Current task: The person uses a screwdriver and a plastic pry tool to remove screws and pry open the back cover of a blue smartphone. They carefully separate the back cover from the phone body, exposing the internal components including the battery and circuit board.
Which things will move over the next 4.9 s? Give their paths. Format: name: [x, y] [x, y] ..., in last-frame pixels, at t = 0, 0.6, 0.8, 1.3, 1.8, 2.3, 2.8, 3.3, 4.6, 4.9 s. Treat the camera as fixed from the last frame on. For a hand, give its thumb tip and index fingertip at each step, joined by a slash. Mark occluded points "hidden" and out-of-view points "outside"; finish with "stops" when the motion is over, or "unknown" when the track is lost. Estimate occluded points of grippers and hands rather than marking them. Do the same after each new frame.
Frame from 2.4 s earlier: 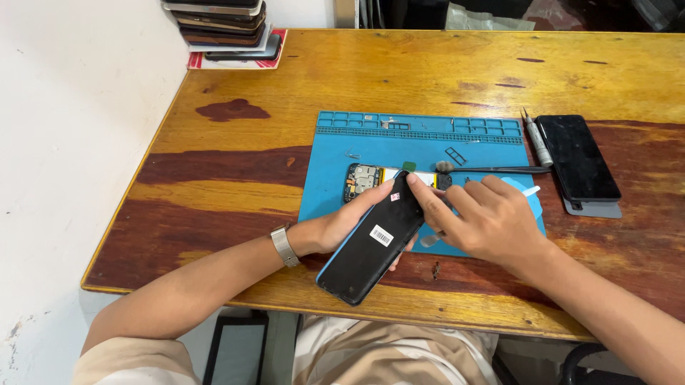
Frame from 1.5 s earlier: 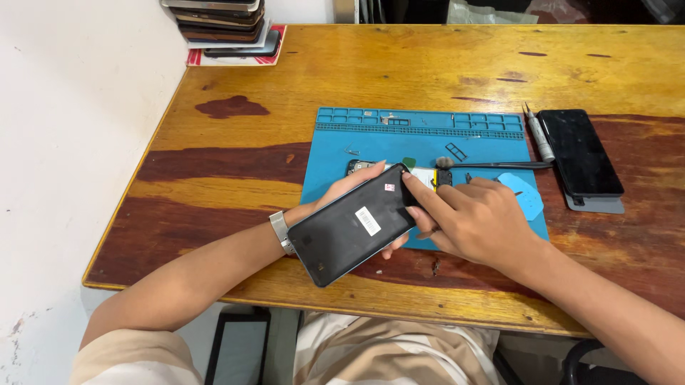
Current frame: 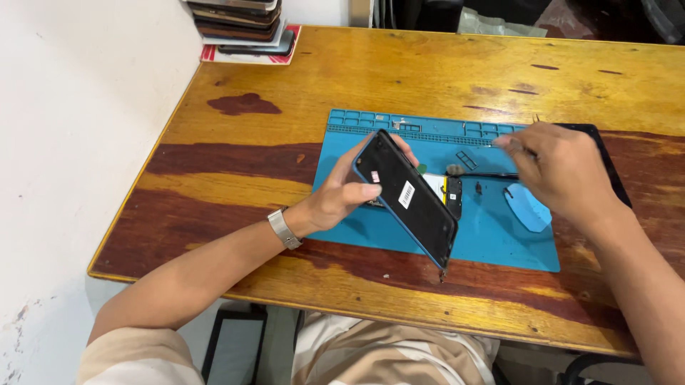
blue phone back cover with black inside: [407, 198] [403, 184] [402, 183] [394, 182] [373, 181] [364, 180] [367, 180] stops
black cleaning brush: [497, 175] [506, 170] [497, 156] [455, 190] [438, 218] [437, 218] [426, 246] [430, 234] [415, 233] [405, 239]
red-handled metal blade pry tool: [519, 148] hidden hidden hidden hidden [461, 222] [464, 245] [474, 233] [460, 225] [447, 239]
left hand: [375, 190]/[404, 148] [376, 202]/[405, 136] [377, 200]/[404, 136] [375, 193]/[404, 133] [365, 182]/[403, 151] [350, 176]/[393, 148] [328, 167]/[400, 152] [322, 131]/[403, 157] stops
right hand: [503, 144]/[504, 139] [498, 172]/[510, 161] [489, 165]/[493, 144] [457, 210]/[430, 176] [437, 244]/[402, 209] [437, 247]/[406, 207] [431, 268]/[392, 231] [446, 250]/[397, 223] [423, 252]/[394, 233] [415, 254]/[382, 236]

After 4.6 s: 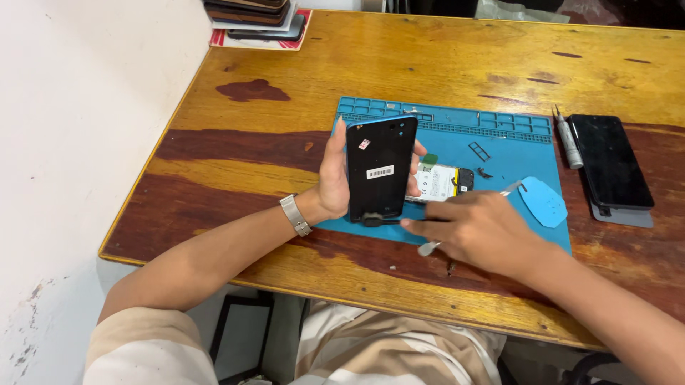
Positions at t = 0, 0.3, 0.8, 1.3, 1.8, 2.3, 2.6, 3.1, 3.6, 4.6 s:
blue phone back cover with black inside: [380, 169] [382, 169] [381, 170] [389, 175] [407, 173] [409, 174] [369, 128] [377, 144] [376, 144] [370, 136]
black cleaning brush: [426, 225] [416, 230] [412, 228] [464, 190] [413, 207] [421, 212] [456, 197] [440, 207] [441, 205] [508, 146]
red-handled metal blade pry tool: [473, 217] [459, 231] [456, 230] [518, 207] [469, 228] [475, 234] [510, 211] [490, 212] [492, 210] [535, 163]
left hand: [335, 117]/[417, 144] [336, 118]/[417, 144] [337, 120]/[417, 146] [345, 118]/[422, 146] [357, 114]/[410, 125] [363, 120]/[406, 137] [306, 84]/[354, 84] [339, 99]/[384, 109] [346, 100]/[387, 111] [337, 104]/[372, 88]
right hand: [434, 244]/[404, 224] [425, 246]/[392, 226] [423, 245]/[388, 227] [473, 205]/[450, 184] [436, 238]/[399, 196] [444, 243]/[410, 200] [464, 214]/[440, 193] [454, 229]/[417, 198] [450, 222]/[423, 196] [506, 155]/[495, 137]

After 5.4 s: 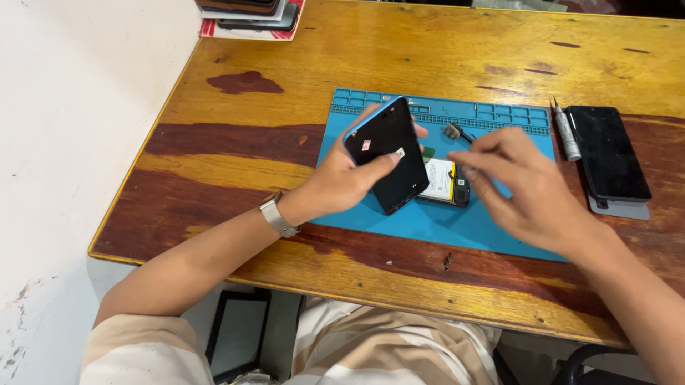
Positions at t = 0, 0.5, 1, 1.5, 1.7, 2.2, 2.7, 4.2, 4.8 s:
blue phone back cover with black inside: [387, 155] [401, 158] [396, 148] [395, 149] [394, 148] [394, 147] [400, 152] [399, 154] [406, 160]
red-handled metal blade pry tool: [492, 166] [518, 150] [461, 189] [461, 187] [459, 188] [451, 194] [442, 199] [434, 202] [457, 170]
left hand: [399, 157]/[408, 114] [413, 173]/[428, 149] [411, 162]/[421, 139] [408, 164]/[419, 141] [410, 163]/[420, 141] [407, 163]/[417, 144] [414, 166]/[412, 158] [410, 168]/[406, 165] [412, 176]/[419, 159]
right hand: [467, 179]/[452, 157] [506, 150]/[506, 152] [458, 195]/[444, 187] [457, 195]/[445, 190] [457, 194]/[446, 189] [449, 201]/[440, 198] [437, 207]/[436, 202] [428, 214]/[428, 205] [452, 163]/[446, 171]

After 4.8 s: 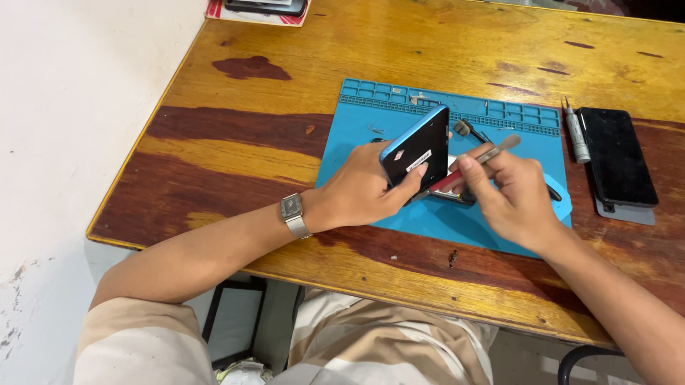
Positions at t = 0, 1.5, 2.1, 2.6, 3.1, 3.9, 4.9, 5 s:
blue phone back cover with black inside: [417, 155] [416, 154] [406, 152] [400, 161] [385, 154] [390, 158] [399, 153] [393, 148]
red-handled metal blade pry tool: [467, 168] [465, 166] [522, 147] [497, 164] [455, 195] [454, 203] [481, 189] [482, 181]
left hand: [423, 172]/[430, 154] [422, 171]/[415, 175] [415, 167]/[424, 145] [413, 167]/[424, 126] [374, 121]/[411, 138] [374, 129]/[412, 146] [388, 131]/[406, 120] [375, 111]/[418, 127]
right hand: [462, 160]/[455, 168] [472, 153]/[461, 170] [529, 134]/[508, 148] [494, 164]/[480, 152] [459, 205]/[454, 187] [459, 214]/[441, 193] [470, 197]/[472, 176] [480, 186]/[476, 164]

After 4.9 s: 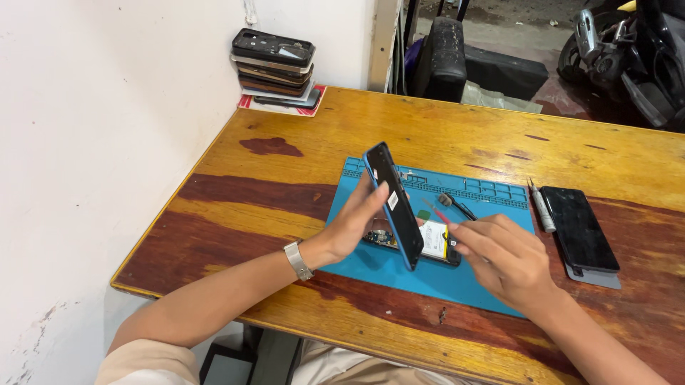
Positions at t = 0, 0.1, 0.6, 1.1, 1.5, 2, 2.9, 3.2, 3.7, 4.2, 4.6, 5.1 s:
blue phone back cover with black inside: [394, 204] [389, 200] [370, 207] [372, 212] [377, 194] [382, 228] [388, 244] [392, 245] [390, 243] [378, 222] [368, 184] [363, 168]
red-handled metal blade pry tool: [462, 235] [462, 228] [454, 229] [451, 230] [457, 225] [446, 226] [437, 236] [425, 246] [440, 239] [455, 238] [483, 213] [448, 210]
left hand: [384, 186]/[399, 178] [374, 170]/[409, 184] [376, 191]/[395, 189] [375, 198]/[397, 196] [390, 196]/[397, 160] [365, 172]/[424, 188] [377, 180]/[436, 189] [378, 187]/[433, 185] [372, 181]/[429, 184] [348, 153]/[420, 168] [325, 129]/[384, 139] [345, 134]/[335, 124]
right hand: [454, 243]/[454, 224] [462, 233]/[457, 214] [457, 240]/[452, 223] [454, 243]/[446, 224] [457, 239]/[453, 215] [455, 244]/[446, 217] [449, 250]/[429, 232] [443, 259]/[422, 240] [446, 253]/[433, 230] [453, 250]/[449, 238] [476, 225]/[469, 210] [434, 252]/[438, 213]

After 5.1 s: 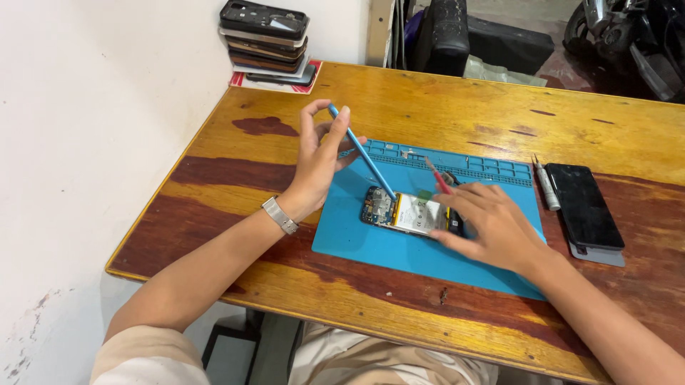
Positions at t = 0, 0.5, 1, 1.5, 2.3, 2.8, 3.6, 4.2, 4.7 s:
blue phone back cover with black inside: [362, 152] [350, 153] [361, 162] [361, 181] [327, 197] [323, 204] [312, 220] stops
black cleaning brush: [484, 203] [484, 203] [484, 203] [484, 203] [484, 203] [484, 203] [444, 204] [444, 203] [437, 205]
red-handled metal blade pry tool: [449, 195] [478, 166] [455, 200] [474, 192] [494, 168] [489, 179] stops
left hand: [343, 116]/[333, 106] [328, 120]/[331, 92] [382, 176]/[382, 129] [395, 195]/[395, 149] [364, 181]/[347, 159] [362, 181]/[338, 159] [374, 230]/[372, 186] [374, 240]/[372, 194] [377, 236]/[368, 195]
right hand: [435, 238]/[439, 198] [462, 230]/[468, 165] [449, 223]/[447, 212] [461, 222]/[462, 200] [485, 191]/[487, 184] [499, 200]/[498, 193] [451, 217]/[445, 203] [463, 219]/[443, 199] [451, 225]/[433, 205]

